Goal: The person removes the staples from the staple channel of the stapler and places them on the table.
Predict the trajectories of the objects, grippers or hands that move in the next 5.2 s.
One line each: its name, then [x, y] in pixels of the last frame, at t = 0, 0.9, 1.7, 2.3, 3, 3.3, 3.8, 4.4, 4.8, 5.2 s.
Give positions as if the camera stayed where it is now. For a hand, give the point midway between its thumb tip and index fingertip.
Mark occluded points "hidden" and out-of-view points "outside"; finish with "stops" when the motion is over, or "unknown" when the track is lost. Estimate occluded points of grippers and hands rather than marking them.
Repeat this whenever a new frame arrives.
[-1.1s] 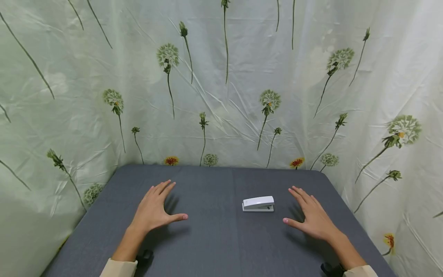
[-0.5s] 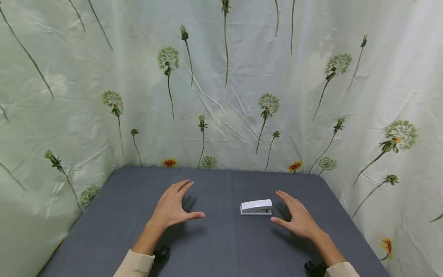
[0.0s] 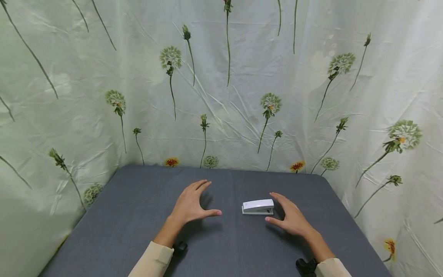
white stapler: [258, 207] [257, 207] [259, 206] [262, 205] [261, 206] [258, 207] [254, 207] [252, 208] stops
left hand: [213, 198] [245, 202] [262, 204] [266, 206] [264, 202] [260, 199] [252, 197] [242, 197] [237, 199] [233, 201]

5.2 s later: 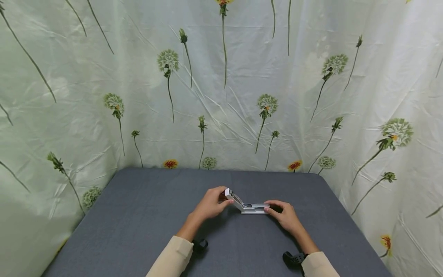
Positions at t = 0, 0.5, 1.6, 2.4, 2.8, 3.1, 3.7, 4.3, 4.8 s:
left hand: [231, 200] [227, 203] [224, 206] [242, 202] [249, 205] [250, 209] [249, 210] [251, 210] [252, 208]

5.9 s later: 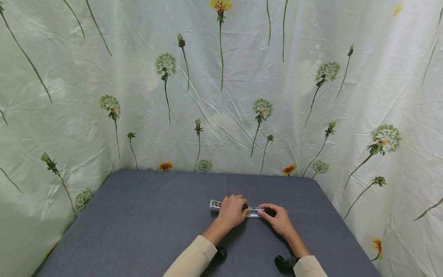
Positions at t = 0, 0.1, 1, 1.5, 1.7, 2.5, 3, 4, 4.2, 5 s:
white stapler: [249, 212] [249, 211] [243, 212] stops
silver strip of staples: hidden hidden [242, 205] [237, 203] [235, 203] [225, 202] [217, 203] [203, 204] [202, 208] [199, 213]
left hand: [247, 210] [247, 210] [240, 206] [234, 205] [231, 206] [221, 204] [213, 205] [199, 207] [197, 209] [195, 215]

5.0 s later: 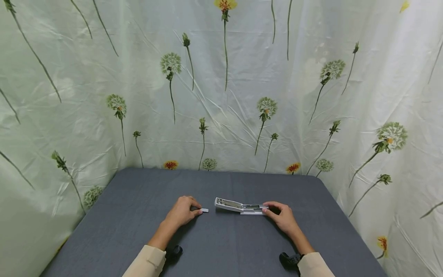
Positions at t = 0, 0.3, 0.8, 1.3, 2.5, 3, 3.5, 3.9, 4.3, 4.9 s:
left hand: [200, 212] [199, 212] [199, 212] [199, 211] [227, 195] [243, 199] [253, 206] [256, 211] stops

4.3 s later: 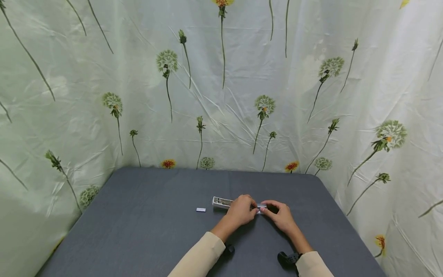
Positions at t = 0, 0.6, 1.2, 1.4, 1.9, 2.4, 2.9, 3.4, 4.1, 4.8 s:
silver strip of staples: hidden hidden hidden hidden hidden [258, 203] [254, 201] [246, 199] [234, 196] [217, 192]
left hand: [256, 211] [257, 211] [261, 207] [260, 206] [259, 206] [256, 205] [251, 203] [243, 201] [231, 198] [214, 194]

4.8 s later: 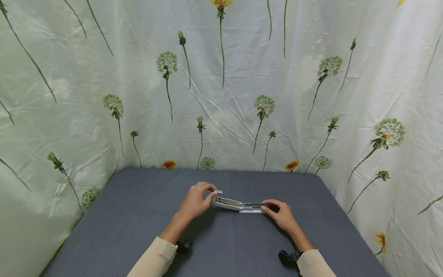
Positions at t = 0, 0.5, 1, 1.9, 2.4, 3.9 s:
silver strip of staples: [218, 192] [206, 193] [195, 197] [189, 206] stops
left hand: [215, 194] [202, 195] [191, 199] [185, 208] stops

